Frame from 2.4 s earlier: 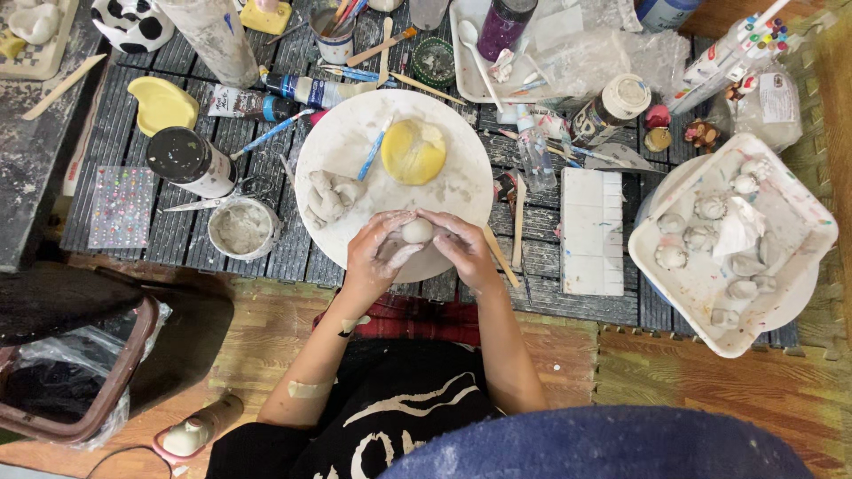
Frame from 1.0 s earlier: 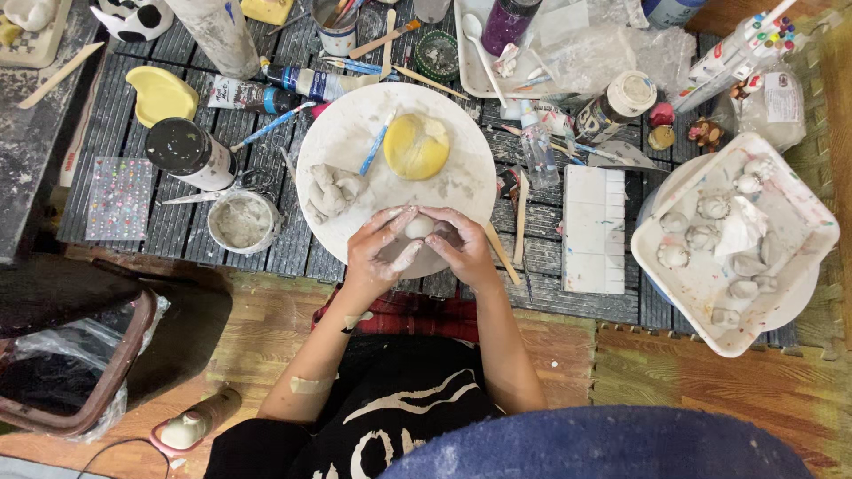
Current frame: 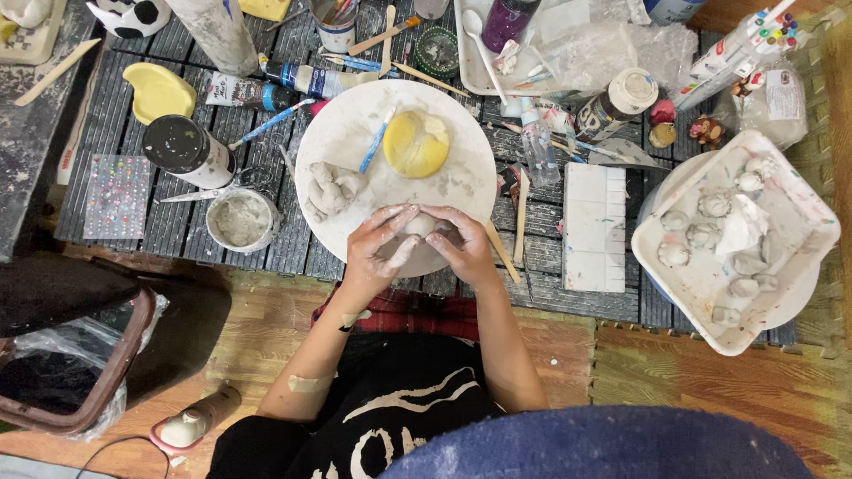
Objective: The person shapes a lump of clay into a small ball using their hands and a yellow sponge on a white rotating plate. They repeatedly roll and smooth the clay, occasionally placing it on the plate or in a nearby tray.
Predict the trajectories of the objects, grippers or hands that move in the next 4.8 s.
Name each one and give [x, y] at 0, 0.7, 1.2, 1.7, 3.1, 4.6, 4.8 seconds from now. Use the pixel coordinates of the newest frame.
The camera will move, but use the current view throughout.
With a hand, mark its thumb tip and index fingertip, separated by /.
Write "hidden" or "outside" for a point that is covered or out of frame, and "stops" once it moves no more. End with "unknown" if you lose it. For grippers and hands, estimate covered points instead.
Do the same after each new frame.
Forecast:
small rounded grey clay piece: [421, 226] [419, 226] [388, 214] [394, 219] [413, 218] [412, 231] [411, 234]
round yellow sponge: [415, 144] [415, 144] [415, 144] [419, 157] [423, 258] [438, 266] [453, 253]
left hand: [419, 242]/[415, 207] [425, 241]/[412, 211] [396, 228]/[387, 192] [395, 223]/[398, 197] [411, 241]/[409, 200] [416, 250]/[419, 202] [421, 254]/[424, 206]
right hand: [426, 237]/[424, 209] [414, 239]/[422, 206] [431, 179]/[420, 132] [428, 191]/[414, 130] [412, 247]/[413, 237] [425, 262]/[416, 253] [437, 245]/[432, 236]

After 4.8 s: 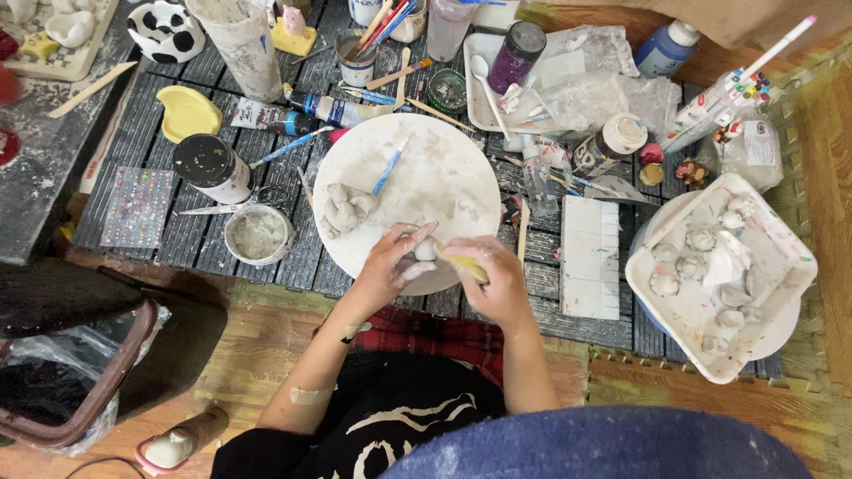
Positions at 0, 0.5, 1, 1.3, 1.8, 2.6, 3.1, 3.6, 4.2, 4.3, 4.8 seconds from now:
small rounded grey clay piece: [425, 250] [422, 246] [423, 247] [420, 242] [407, 233] [427, 242] [433, 246] stops
round yellow sponge: [466, 267] [444, 280] [467, 265] [480, 256] [444, 208] stops
left hand: [432, 270]/[439, 225] [430, 270]/[435, 225] [430, 269]/[436, 225] [434, 262]/[433, 220] [415, 249]/[404, 212] [428, 258]/[424, 226] [431, 265]/[435, 229] stops
right hand: [450, 261]/[446, 251] [441, 277]/[426, 267] [423, 280]/[414, 273] [463, 248]/[462, 235] [436, 236]/[443, 215] [425, 249]/[434, 228] [431, 246]/[434, 231] [424, 254]/[432, 227] [430, 249]/[433, 236] [429, 251]/[437, 237] [456, 231]/[435, 230]

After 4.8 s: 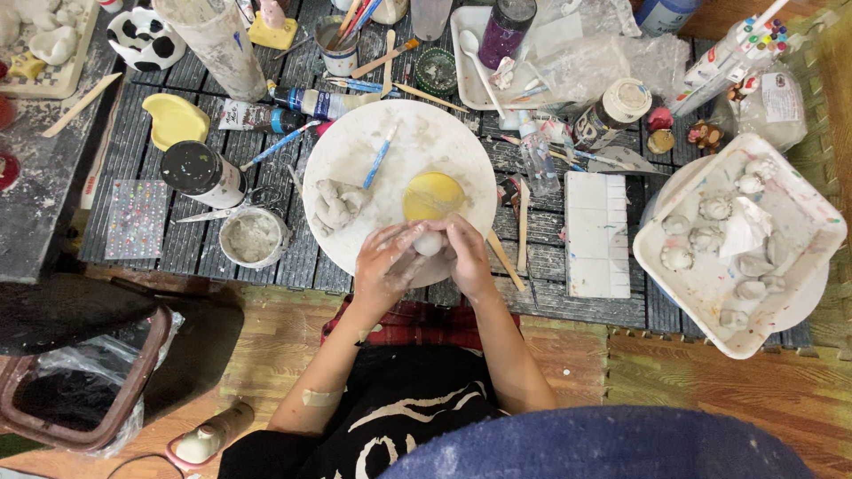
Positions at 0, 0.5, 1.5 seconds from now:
right hand: [449, 221]/[428, 222] [425, 243]/[427, 212] [428, 251]/[422, 230]

